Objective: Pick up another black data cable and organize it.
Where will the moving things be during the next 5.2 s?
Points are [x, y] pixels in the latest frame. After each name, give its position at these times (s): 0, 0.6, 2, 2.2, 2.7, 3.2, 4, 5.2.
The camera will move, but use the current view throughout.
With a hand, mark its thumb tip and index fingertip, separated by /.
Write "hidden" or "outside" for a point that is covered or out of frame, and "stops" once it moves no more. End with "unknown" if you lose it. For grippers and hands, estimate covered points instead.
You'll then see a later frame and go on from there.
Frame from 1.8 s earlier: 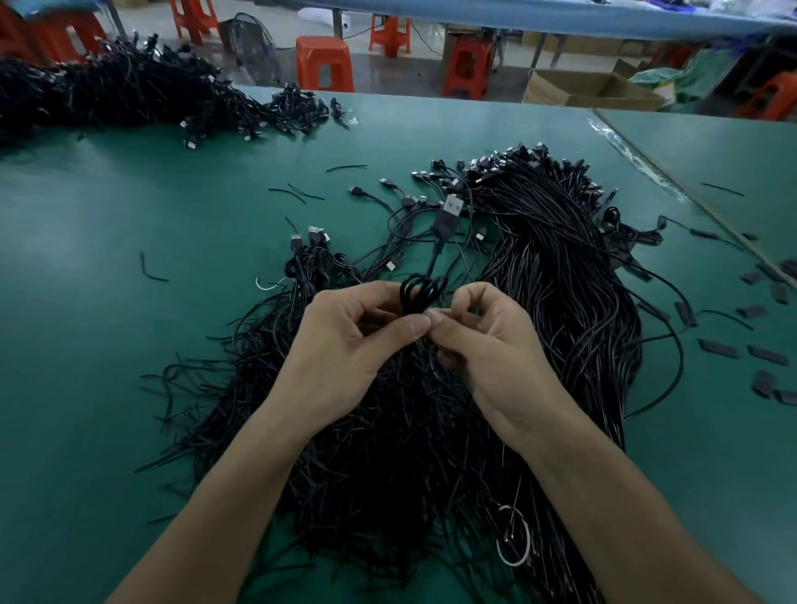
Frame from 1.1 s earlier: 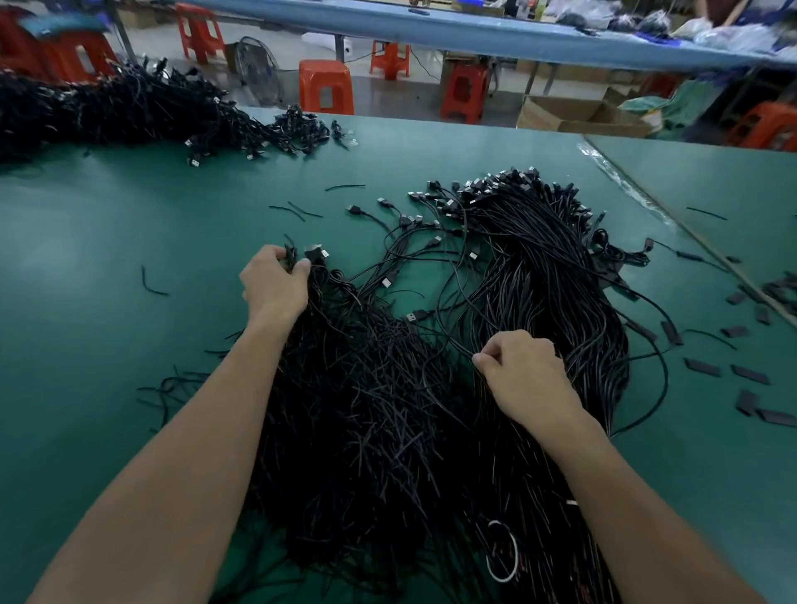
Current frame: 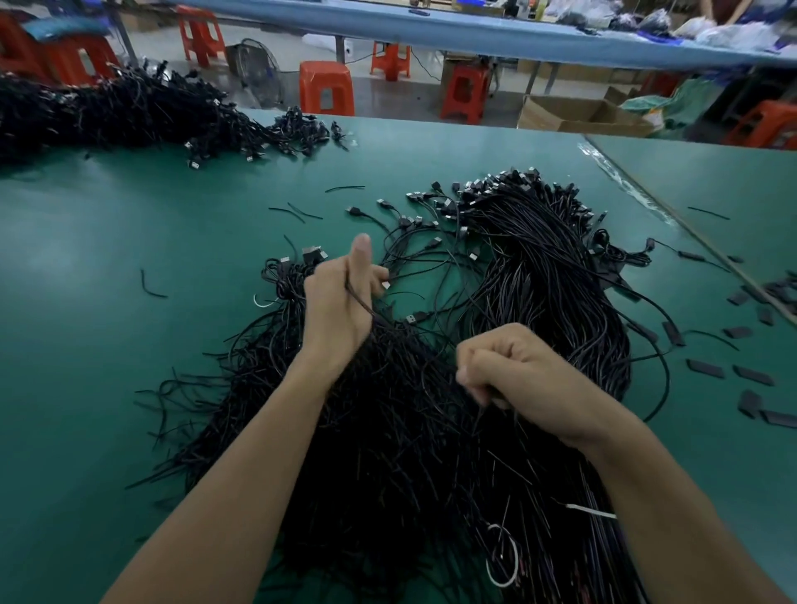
black USB cable: [380, 319] [447, 288] [383, 320] [380, 348] [409, 330] [411, 346] [416, 340] [412, 348]
left hand: [364, 236]/[382, 292] [435, 283]/[435, 283] [407, 264]/[435, 318] [367, 249]/[409, 251] [429, 270]/[421, 355] [421, 286]/[439, 336] [433, 289]/[454, 307] [416, 284]/[439, 362]
right hand: [452, 370]/[484, 401] [464, 282]/[456, 315] [418, 305]/[413, 339] [393, 349]/[389, 369] [449, 271]/[443, 307] [412, 336]/[418, 358] [412, 371]/[421, 394] [421, 305]/[443, 298]

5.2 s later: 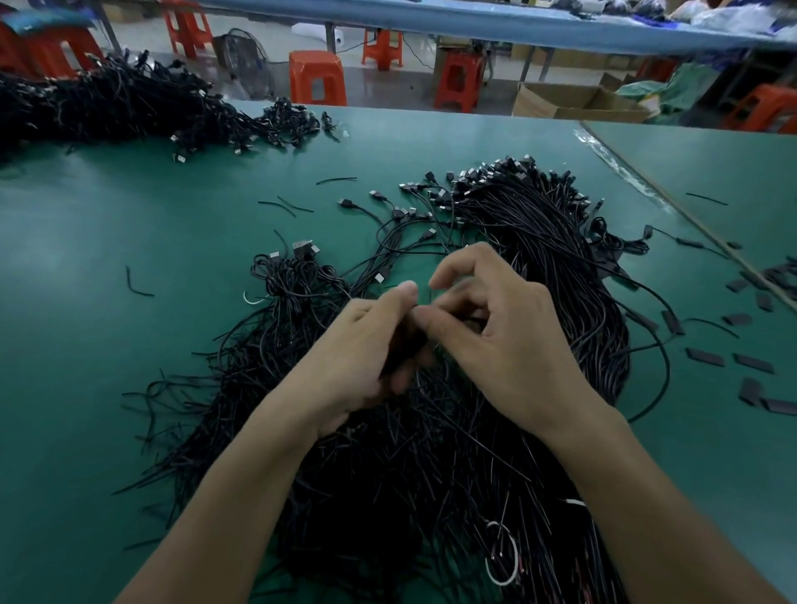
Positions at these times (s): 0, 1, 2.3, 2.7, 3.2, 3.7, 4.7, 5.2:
black USB cable: [403, 344] [367, 294] [367, 296] [382, 301] [378, 299] [375, 297] [394, 347] [399, 353]
black twist tie: hidden hidden hidden [453, 269] [390, 312] [386, 312] hidden hidden
left hand: [407, 277]/[433, 358] [355, 250]/[370, 328] [348, 242]/[389, 319] [365, 253]/[398, 327] [354, 238]/[428, 265] [340, 234]/[413, 253] [430, 313]/[406, 352] [433, 371]/[421, 385]
right hand: [411, 299]/[435, 292] [396, 375]/[397, 376] [396, 361]/[389, 354] [472, 266]/[479, 259] [397, 316]/[387, 321] [395, 312]/[387, 313] [407, 327]/[406, 330] [418, 340]/[403, 340]

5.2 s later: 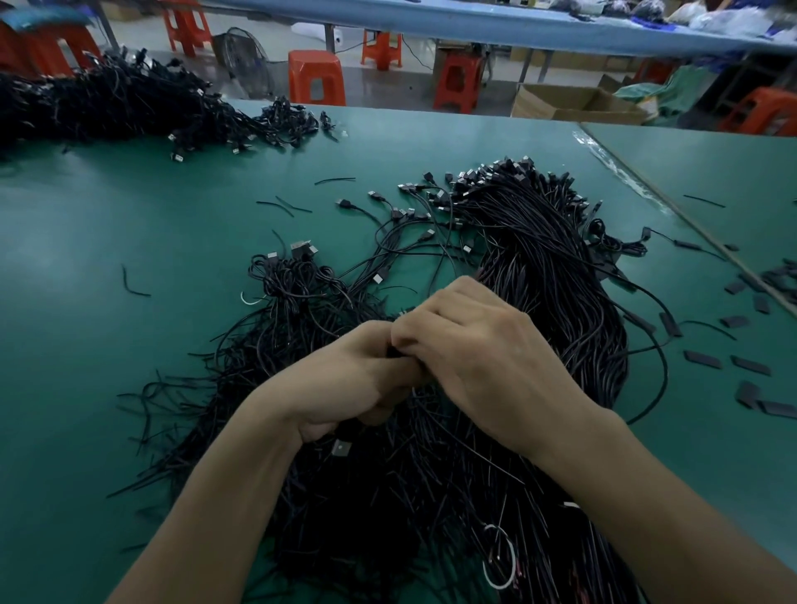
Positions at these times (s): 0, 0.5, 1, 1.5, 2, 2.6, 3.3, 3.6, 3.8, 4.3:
black USB cable: [396, 355] [424, 296] [401, 295] [433, 309] [411, 279] [427, 301] [408, 279] [306, 236] [310, 254] hidden
left hand: [430, 373]/[418, 387] [429, 309]/[432, 295] [380, 277]/[417, 232] [455, 321]/[410, 303] [382, 274]/[415, 266] [447, 307]/[415, 301] [418, 297]/[418, 244] [321, 237]/[304, 206] [311, 257]/[311, 243] [314, 257]/[311, 220]
right hand: [415, 342]/[400, 341] [429, 282]/[445, 282] [406, 309]/[445, 306] [440, 285]/[468, 291] [423, 293]/[447, 304] [441, 288]/[473, 298] [451, 313]/[457, 309] [473, 350]/[484, 345] [476, 355]/[484, 359] [480, 325]/[478, 343]

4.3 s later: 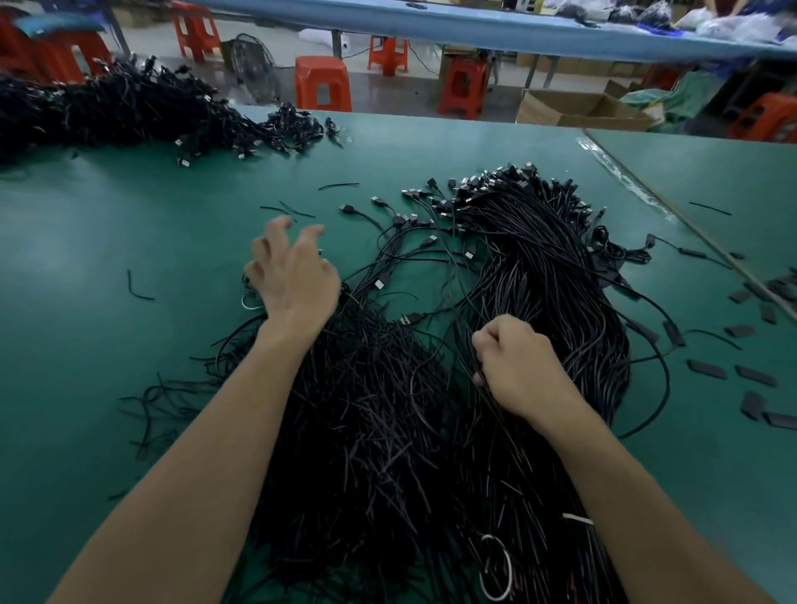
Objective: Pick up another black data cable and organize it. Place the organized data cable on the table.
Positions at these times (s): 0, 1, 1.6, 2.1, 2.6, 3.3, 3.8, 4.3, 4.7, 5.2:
black USB cable: [474, 349] [438, 274] [439, 266] [413, 323] [429, 315] [423, 339] [389, 309] [415, 313] [383, 307] [423, 353]
left hand: [316, 263]/[314, 226] [415, 223]/[386, 243] [383, 244]/[349, 258] [429, 304]/[406, 337] [453, 294]/[436, 392] [435, 286]/[446, 359] [375, 237]/[419, 235] [427, 269]/[406, 337] [367, 236]/[414, 235] [442, 294]/[453, 365]
right hand: [481, 332]/[479, 351] [441, 334]/[448, 298] [526, 269]/[515, 314] [424, 321]/[420, 346] [450, 285]/[429, 301] [428, 304]/[437, 317] [407, 348]/[410, 376] [441, 288]/[440, 304] [405, 346]/[399, 368] [433, 325]/[446, 325]

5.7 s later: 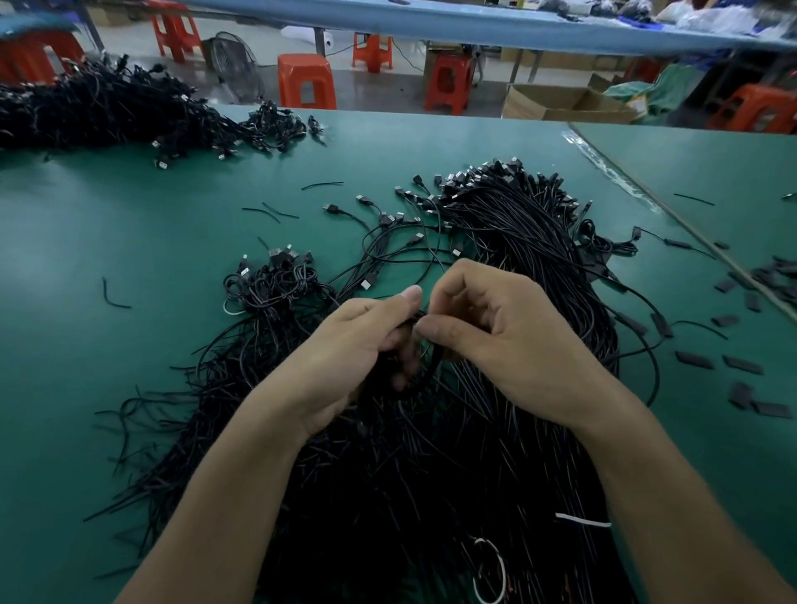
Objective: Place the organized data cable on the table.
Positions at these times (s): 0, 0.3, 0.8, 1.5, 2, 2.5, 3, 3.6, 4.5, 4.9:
black USB cable: [401, 355] [394, 348] [328, 273] [335, 290] [413, 363] [402, 318] [371, 290] [379, 296] [367, 367] [385, 353]
black twist tie: hidden hidden hidden hidden [462, 269] [379, 246] [324, 246] [330, 255] [370, 303] [387, 322]
left hand: [420, 290]/[395, 358] [409, 282]/[458, 333] [310, 230]/[308, 306] [310, 239]/[334, 303] [432, 318]/[451, 369] [395, 265]/[425, 238] [342, 228]/[386, 299] [352, 226]/[410, 225] [394, 324]/[379, 356] [453, 386]/[415, 377]
right hand: [414, 325]/[432, 324] [399, 311]/[415, 312] [340, 424]/[363, 406] [380, 396]/[363, 376] [454, 237]/[483, 228] [402, 295]/[408, 265] [381, 307]/[389, 280] [381, 302]/[378, 314] [376, 342]/[381, 340] [392, 342]/[392, 341]

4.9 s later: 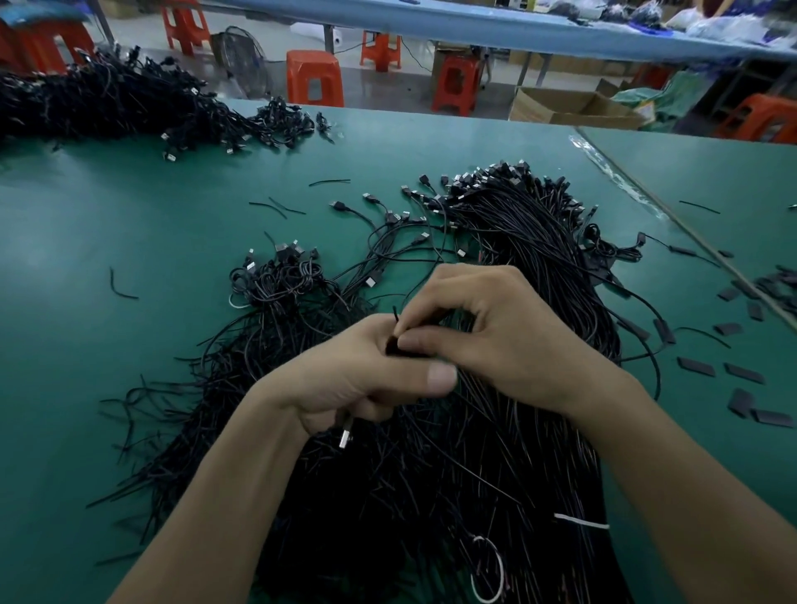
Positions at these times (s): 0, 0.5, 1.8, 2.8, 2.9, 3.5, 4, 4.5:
black USB cable: [394, 349] [394, 362] [411, 270] [413, 279] [400, 300] [406, 299] [434, 306] [354, 231]
left hand: [460, 383]/[421, 373] [437, 384]/[421, 381] [398, 270]/[423, 215] [392, 240]/[449, 255] [379, 233]/[459, 255] [427, 288]/[415, 293] [437, 315]/[443, 276] [353, 241]/[342, 208]
right hand: [400, 338]/[400, 337] [394, 344]/[395, 352] [409, 291]/[433, 288] [403, 313]/[435, 306] [406, 315]/[436, 309] [418, 287]/[447, 283] [435, 308]/[464, 308] [465, 368]/[471, 356]

